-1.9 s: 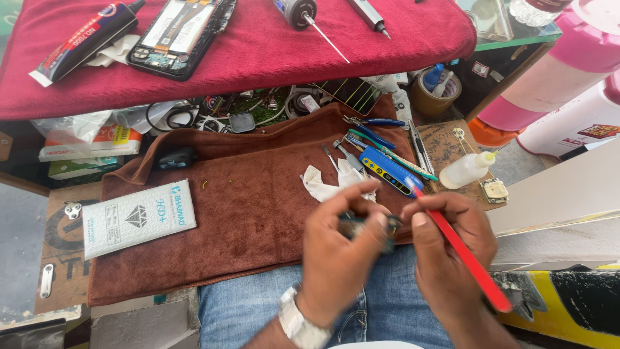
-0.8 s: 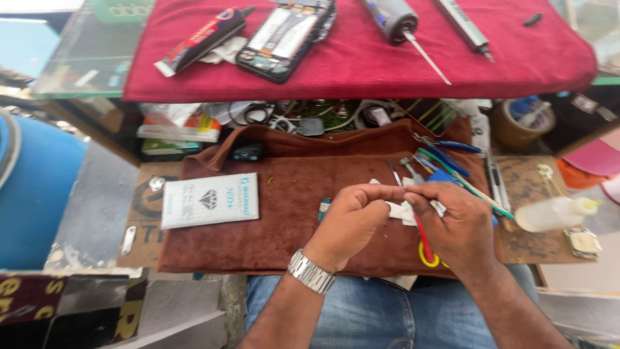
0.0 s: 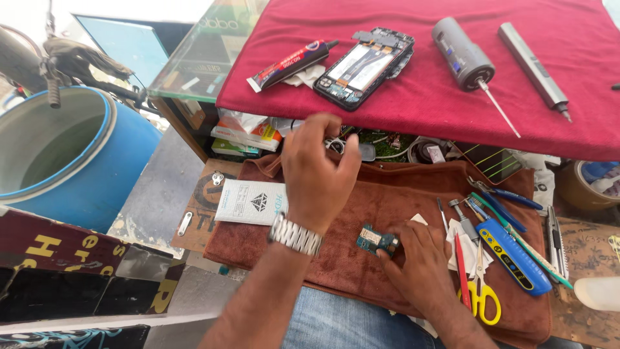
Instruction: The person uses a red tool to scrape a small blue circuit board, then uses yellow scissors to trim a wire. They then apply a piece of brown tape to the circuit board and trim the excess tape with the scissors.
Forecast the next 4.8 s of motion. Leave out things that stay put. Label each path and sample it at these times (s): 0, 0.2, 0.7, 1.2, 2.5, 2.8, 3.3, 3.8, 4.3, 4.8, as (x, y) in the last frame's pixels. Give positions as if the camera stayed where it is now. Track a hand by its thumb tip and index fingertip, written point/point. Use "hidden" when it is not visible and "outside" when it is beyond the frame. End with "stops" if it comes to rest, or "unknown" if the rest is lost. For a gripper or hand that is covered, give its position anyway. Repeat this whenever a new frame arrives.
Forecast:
small blue circuit board: (376, 240) (392, 247) (414, 242) (416, 245) (433, 236) (435, 236) (432, 231) (438, 233) stops
opened phone body with battery: (361, 69) (361, 69) (375, 70) (388, 48) (367, 235) (362, 234) (349, 242) stops
black phone motherboard cover: (389, 45) (389, 45) (389, 45) (389, 45) (389, 45) (389, 45) (389, 45) (389, 45) (388, 62) (386, 61)
left hand: (353, 141)/(336, 130) (384, 69)/(355, 34) (389, 85)/(357, 29) (370, 71)/(365, 50) (377, 253)/(365, 219) (389, 236)/(370, 194) (343, 195)/(332, 171) (399, 137)/(394, 137) (381, 51)/(369, 47) (377, 42)/(365, 40)
right hand: (382, 256)/(395, 230) (390, 253)/(399, 245) (409, 250)/(420, 241) (411, 250)/(420, 241) (429, 243)/(440, 231) (430, 243)/(444, 233) (428, 241)/(431, 234) (436, 244)/(448, 229) (436, 243)/(445, 229) (437, 241)/(456, 224)

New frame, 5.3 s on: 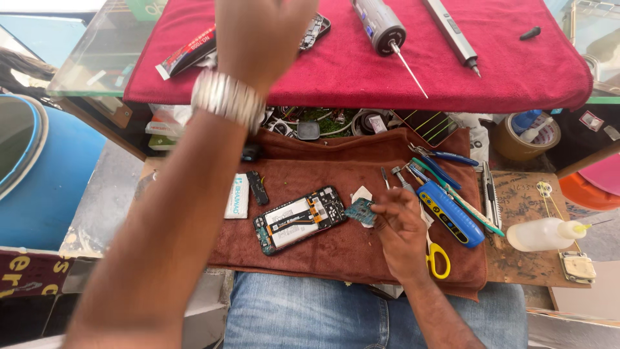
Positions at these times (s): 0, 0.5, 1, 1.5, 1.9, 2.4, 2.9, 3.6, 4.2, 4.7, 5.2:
small blue circuit board: (361, 212) (391, 229) (399, 236) (380, 222) (386, 229) (389, 233) (390, 236) (366, 210) (371, 231) (364, 230) (364, 230)
left hand: outside/(290, 12) (377, 231)/(382, 225) (380, 228)/(393, 226) (378, 232)/(360, 177) (385, 242)/(389, 209) (388, 247)/(392, 226) (393, 245)/(392, 235) (369, 221)/(369, 213) (369, 222)/(365, 218) (300, 164)/(311, 188) (324, 176)/(328, 210)
right hand: (374, 218)/(375, 212) (401, 232)/(401, 218) (397, 240)/(409, 226) (457, 250)/(454, 236) (425, 251)/(426, 235) (418, 248)/(419, 236) (417, 248)/(417, 238) (415, 243)/(420, 225) (429, 216)/(425, 227) (505, 156)/(545, 139) (503, 134)/(565, 131)

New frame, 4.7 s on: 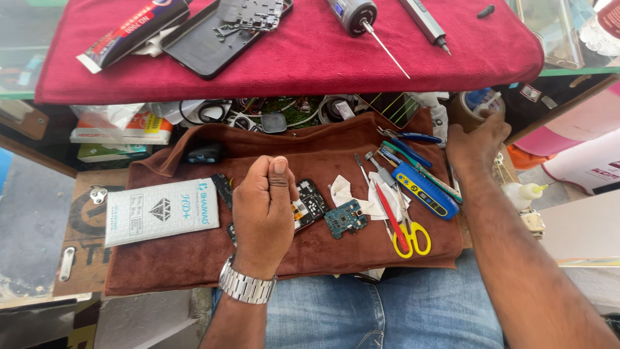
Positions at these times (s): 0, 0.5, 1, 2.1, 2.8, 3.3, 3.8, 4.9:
left hand: (282, 159)/(294, 184) (307, 168)/(313, 205) (315, 167)/(323, 200) (331, 170)/(329, 195) (336, 175)/(330, 196) (337, 176)/(328, 198) (342, 180)/(332, 200) (330, 172)/(324, 184)
right hand: (457, 127)/(489, 108) (452, 107)/(501, 100) (467, 90)/(488, 100) (445, 97)/(465, 66) (449, 88)/(467, 87) (449, 108)/(461, 102) (445, 114)/(461, 102) (477, 124)/(485, 116)

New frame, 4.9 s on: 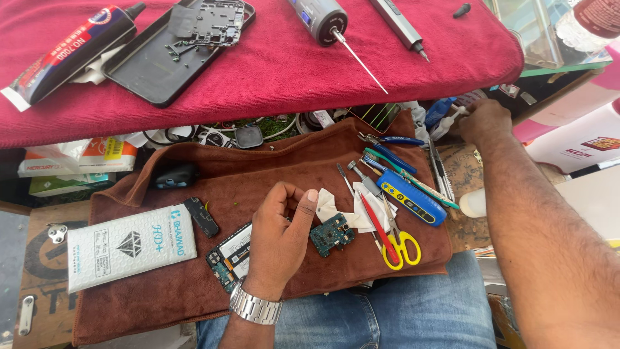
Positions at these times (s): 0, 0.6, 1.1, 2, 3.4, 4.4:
roll of brown tape: hidden (456, 120) (417, 284) (455, 291) (409, 247) (411, 258)
left hand: (315, 193)/(310, 204) (328, 198)/(321, 205) outside/(429, 235) outside/(420, 265) (449, 311)/(435, 271) (465, 321)/(456, 285)
right hand: (462, 122)/(468, 113) (464, 154)/(479, 142) (471, 309)/(440, 215) (406, 332)/(501, 262) (456, 284)/(466, 266) (469, 292)/(471, 271)

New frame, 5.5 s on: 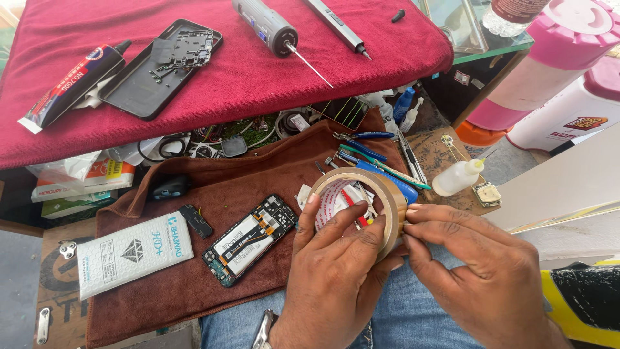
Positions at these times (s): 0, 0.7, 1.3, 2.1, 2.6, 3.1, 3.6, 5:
roll of brown tape: (356, 213) (376, 218) (365, 211) (314, 197) (345, 211) (343, 228) (349, 272) (332, 262)
left hand: (397, 259)/(384, 220) (394, 271)/(404, 227) (394, 257)/(389, 220) (339, 232)/(322, 213) (376, 252)/(369, 219) (363, 265)/(350, 249) (354, 280)/(352, 269) (321, 262)/(325, 255)
right hand: (411, 241)/(412, 222) (418, 250)/(428, 243) (412, 242)/(420, 221) (446, 234)/(439, 216) (392, 234)/(391, 222) (387, 243)/(384, 248) (401, 277)/(400, 282) (392, 268)/(390, 272)

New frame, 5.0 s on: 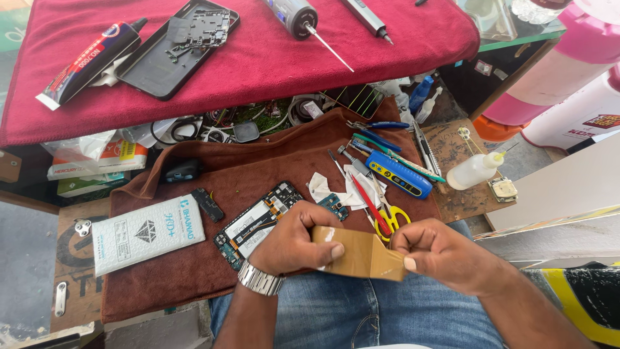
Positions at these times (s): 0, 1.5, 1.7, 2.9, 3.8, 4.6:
roll of brown tape: (347, 252) (353, 207) (374, 195) (370, 191) (402, 216) (366, 223)
left hand: (337, 252)/(339, 245) (337, 216)/(326, 182) (354, 210)/(340, 191) (345, 203)/(357, 206) (347, 232)/(342, 242) (332, 238)/(323, 244)
right hand: (409, 262)/(406, 265) (352, 236)/(362, 206) (364, 220)/(381, 194) (368, 245)/(367, 211) (397, 226)/(394, 191) (398, 227)/(397, 208)

